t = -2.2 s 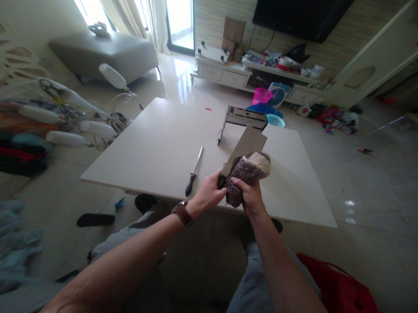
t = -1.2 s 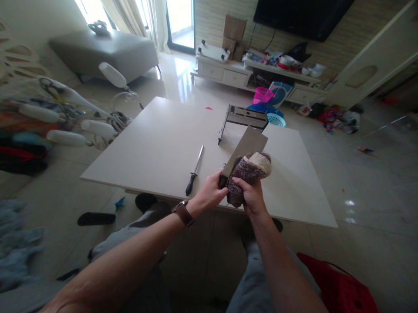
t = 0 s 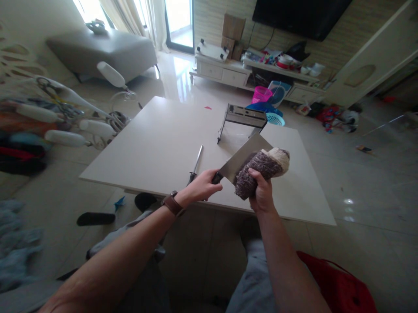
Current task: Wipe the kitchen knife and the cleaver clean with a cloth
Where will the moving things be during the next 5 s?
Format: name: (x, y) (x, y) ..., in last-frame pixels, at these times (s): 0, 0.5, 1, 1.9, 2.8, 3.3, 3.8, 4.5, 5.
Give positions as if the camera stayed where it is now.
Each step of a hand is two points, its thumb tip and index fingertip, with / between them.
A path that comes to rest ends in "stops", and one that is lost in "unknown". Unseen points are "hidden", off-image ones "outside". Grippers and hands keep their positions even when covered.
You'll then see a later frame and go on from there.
steel cleaver with black handle: (240, 159) (242, 159) (241, 156) (243, 158) (241, 172) (240, 173) (243, 170) (243, 171) (242, 176)
purple and cream fluffy cloth: (261, 170) (264, 172) (264, 169) (268, 167) (272, 170) (277, 170) (283, 171) (293, 171) (289, 169)
left hand: (221, 187)/(227, 180) (224, 187)/(221, 182) (223, 185)/(221, 180) (220, 185)/(224, 181) (222, 193)/(226, 187) (221, 187)/(213, 186) (222, 186)/(216, 186) (217, 183)/(212, 184) (214, 185)/(210, 186)
right hand: (249, 169)/(255, 162) (267, 171)/(262, 164) (267, 174)/(262, 164) (256, 165)/(259, 160) (262, 166)/(261, 163) (267, 165)/(268, 161) unknown

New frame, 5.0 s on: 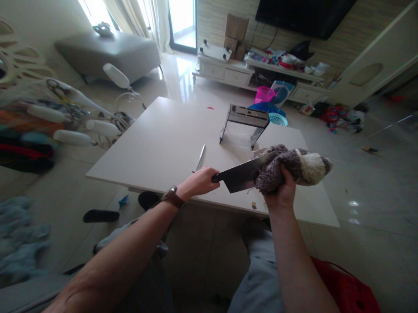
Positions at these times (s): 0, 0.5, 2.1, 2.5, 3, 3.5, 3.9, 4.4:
steel cleaver with black handle: (244, 176) (246, 175) (244, 163) (244, 160) (244, 154) (240, 149) (246, 150) (241, 147)
purple and cream fluffy cloth: (291, 169) (293, 172) hidden (263, 170) (259, 170) (260, 170) (256, 170) (251, 171)
left hand: (216, 184)/(212, 185) (223, 187)/(218, 188) (226, 184)/(223, 184) (226, 183)/(222, 185) (228, 180)/(223, 182) (225, 176)/(221, 177) (229, 180)/(224, 182) (226, 181)/(223, 180)
right hand: (280, 164)/(278, 160) (289, 164)/(283, 159) unknown

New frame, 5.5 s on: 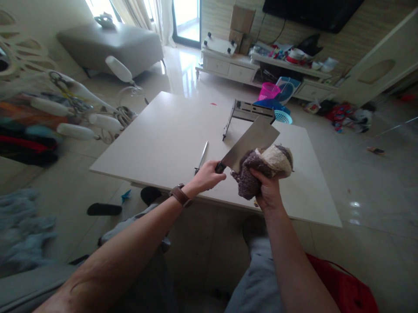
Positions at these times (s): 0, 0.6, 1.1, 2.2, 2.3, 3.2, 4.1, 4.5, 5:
steel cleaver with black handle: (247, 147) (250, 151) (249, 150) (246, 164) (245, 165) (243, 172) (244, 166) (249, 153) (248, 150)
purple and cream fluffy cloth: (263, 168) (260, 169) (263, 168) (271, 169) (275, 169) (288, 167) (280, 166) (260, 169) (256, 169)
left hand: (224, 177)/(222, 175) (229, 182)/(226, 181) (224, 175)/(221, 175) (229, 184)/(225, 182) (228, 183)/(224, 181) (223, 183)/(215, 183) (230, 182)/(224, 183) (227, 184)/(225, 183) (231, 184)/(230, 184)
right hand: (249, 168)/(260, 158) (246, 170)/(256, 159) (248, 168)/(261, 157) (260, 166)/(265, 161) (263, 166)/(267, 160) (276, 163)/(279, 158) (267, 163)/(272, 158) (249, 166)/(256, 160) (240, 169)/(250, 161)

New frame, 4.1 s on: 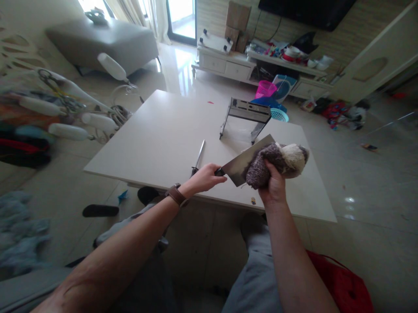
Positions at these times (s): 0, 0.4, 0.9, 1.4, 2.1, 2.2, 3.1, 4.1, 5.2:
steel cleaver with black handle: (241, 164) (245, 151) (244, 148) (244, 148) (244, 149) (244, 149) (244, 151) (244, 147) (241, 147)
purple and cream fluffy cloth: (276, 163) (257, 166) (252, 167) (252, 168) (251, 168) (251, 169) (251, 169) (251, 168) (256, 167)
left hand: (227, 180)/(221, 181) (225, 182)/(222, 181) (228, 182)/(227, 182) (229, 182)/(228, 182) (230, 182)/(230, 182) (230, 182)/(231, 182) (228, 183)/(229, 182) (220, 180)/(223, 178) (216, 177)/(217, 175)
right hand: (264, 160)/(268, 155) (245, 164)/(252, 158) (237, 167)/(247, 159) (237, 167)/(245, 160) (237, 167)/(244, 161) (237, 167)/(244, 162) (238, 167)/(245, 161) (234, 174)/(243, 162) (241, 170)/(252, 158)

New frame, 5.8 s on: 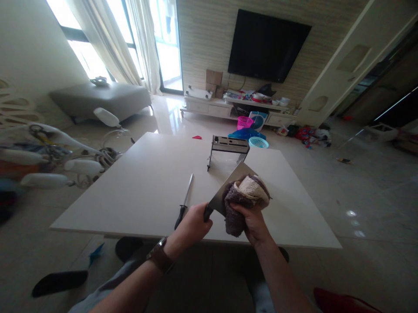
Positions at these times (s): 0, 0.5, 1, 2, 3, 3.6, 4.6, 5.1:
steel cleaver with black handle: (225, 189) (223, 191) (225, 198) (224, 207) (227, 204) (226, 198) (231, 205) (230, 191)
purple and cream fluffy cloth: (245, 199) (248, 199) (249, 199) (265, 192) (269, 194) (275, 191) (275, 194) (268, 192)
left hand: (207, 223)/(211, 219) (199, 218)/(202, 215) (204, 224)/(206, 222) (193, 224)/(196, 222) (196, 224)/(200, 222) (195, 220)/(194, 219) (201, 227)/(202, 224) (205, 221)/(202, 217)
right hand: (230, 203)/(238, 191) (233, 202)/(241, 189) (237, 197)/(242, 190) (251, 192)/(260, 183) (256, 191)/(262, 182) (264, 189)/(266, 182) (262, 190)/(265, 183) (257, 189)/(258, 184)

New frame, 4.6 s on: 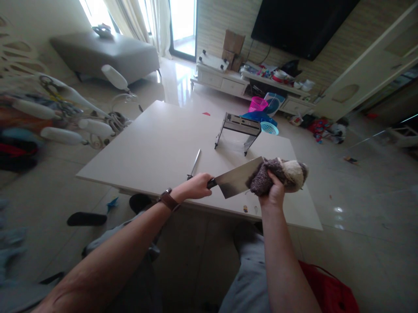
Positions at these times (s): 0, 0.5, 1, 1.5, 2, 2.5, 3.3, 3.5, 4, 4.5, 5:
steel cleaver with black handle: (235, 179) (237, 167) (235, 162) (237, 161) (236, 163) stops
purple and cream fluffy cloth: (278, 176) (271, 172) (256, 173) (252, 175) (250, 176) (249, 176) stops
left hand: (207, 193)/(208, 190) (211, 188)/(209, 185) (214, 188)/(211, 184) (215, 191)/(213, 188) stops
right hand: (266, 171)/(270, 165) (262, 168)/(263, 165) (247, 172)/(252, 166) (241, 173)/(247, 167) (240, 173)/(245, 168) (239, 173)/(244, 168) stops

